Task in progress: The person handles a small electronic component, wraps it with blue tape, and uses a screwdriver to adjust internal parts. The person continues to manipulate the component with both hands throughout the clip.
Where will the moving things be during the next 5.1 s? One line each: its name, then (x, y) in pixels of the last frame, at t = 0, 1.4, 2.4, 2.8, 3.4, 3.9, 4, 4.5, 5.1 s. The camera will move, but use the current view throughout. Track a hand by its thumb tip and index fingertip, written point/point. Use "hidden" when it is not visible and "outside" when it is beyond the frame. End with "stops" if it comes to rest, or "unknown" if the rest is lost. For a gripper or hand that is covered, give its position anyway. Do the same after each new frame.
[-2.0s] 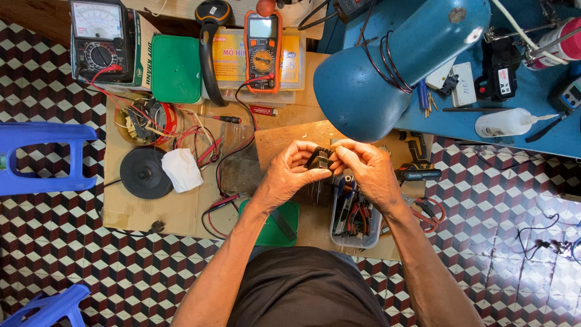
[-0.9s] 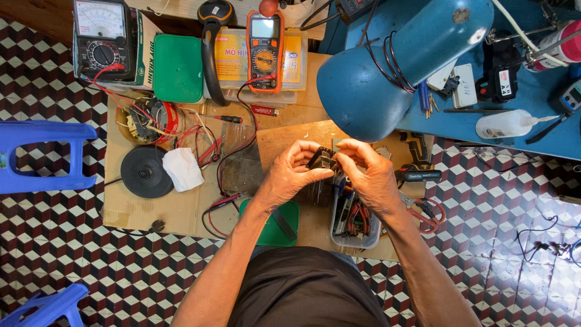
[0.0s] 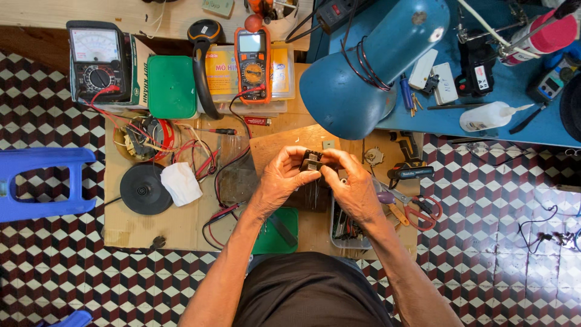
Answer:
small dark rectangular component housing: (311, 163) (309, 169) (309, 164) (304, 148) (313, 167) stops
left hand: (315, 173)/(310, 154) (336, 209)/(344, 199) (309, 173)/(296, 154) (307, 149)/(298, 135) (317, 174)/(308, 156) (314, 172)/(307, 154) (314, 171)/(306, 154) (311, 170)/(306, 153) (312, 167)/(308, 150)
right hand: (325, 169)/(327, 151) (356, 205)/(344, 184) (341, 222)/(349, 188) (352, 186)/(350, 169) (330, 169)/(325, 155) (327, 172)/(324, 160) stops

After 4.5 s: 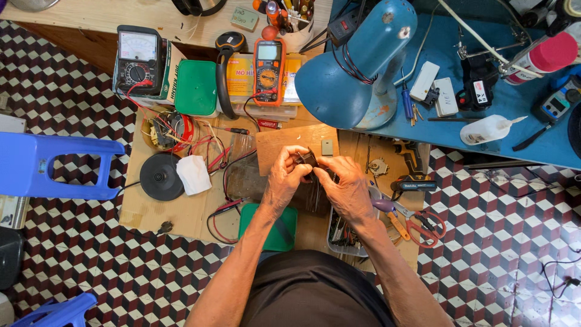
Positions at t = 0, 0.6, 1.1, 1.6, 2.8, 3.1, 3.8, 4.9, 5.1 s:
left hand: (308, 167)/(305, 152) (309, 164)/(307, 150) (308, 163)/(303, 147) (310, 164)/(304, 149) (313, 167)/(313, 149) (318, 170)/(319, 155) (315, 167)/(313, 154) (318, 164)/(316, 149) (316, 163)/(317, 150)
right hand: (317, 172)/(319, 160) (320, 171)/(321, 161) (319, 170)/(320, 161) (319, 169)/(320, 161) (325, 171)/(323, 163) (325, 172)/(324, 168) (333, 165)/(329, 159) (318, 138)/(318, 137) (316, 135)/(320, 134)

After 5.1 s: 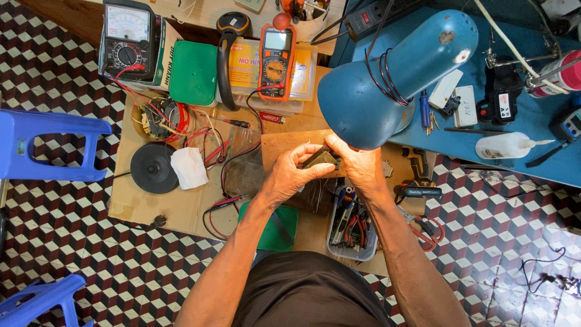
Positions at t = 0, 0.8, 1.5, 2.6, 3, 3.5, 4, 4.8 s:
right hand: (331, 138)/(334, 136) (332, 136)/(336, 131) (333, 138)/(334, 136) (337, 138)/(337, 134) (338, 137)/(336, 135) (339, 136)/(337, 134) (355, 135)/(352, 133) (345, 146)/(343, 147)

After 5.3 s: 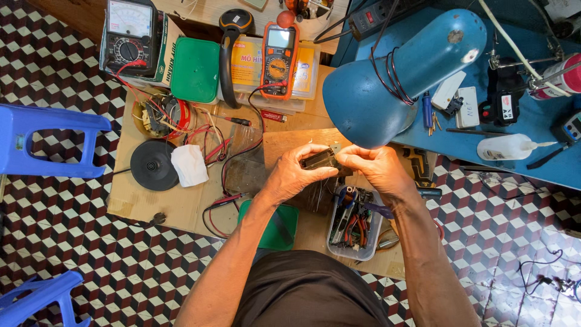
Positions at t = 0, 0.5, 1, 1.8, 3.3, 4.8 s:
right hand: (343, 158)/(340, 162) (342, 147)/(340, 145) (342, 145)/(339, 143) (339, 146)/(338, 141) (340, 149)/(339, 148) (339, 146)/(339, 147)

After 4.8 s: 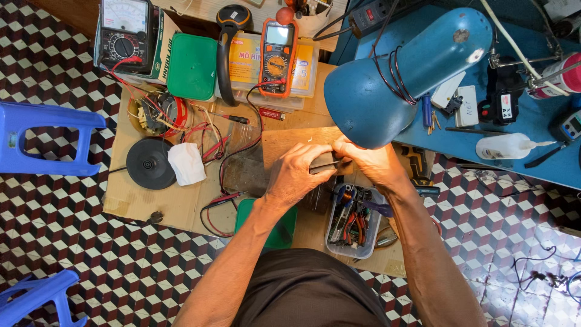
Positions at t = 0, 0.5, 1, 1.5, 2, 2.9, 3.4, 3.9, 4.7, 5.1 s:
right hand: (338, 144)/(337, 145) (344, 130)/(344, 128) (354, 136)/(351, 136) (351, 142)/(352, 147) (345, 157)/(344, 155) (346, 143)/(346, 145) (347, 142)/(343, 133) (345, 147)/(342, 143) (354, 139)/(350, 142) (344, 142)/(344, 147)

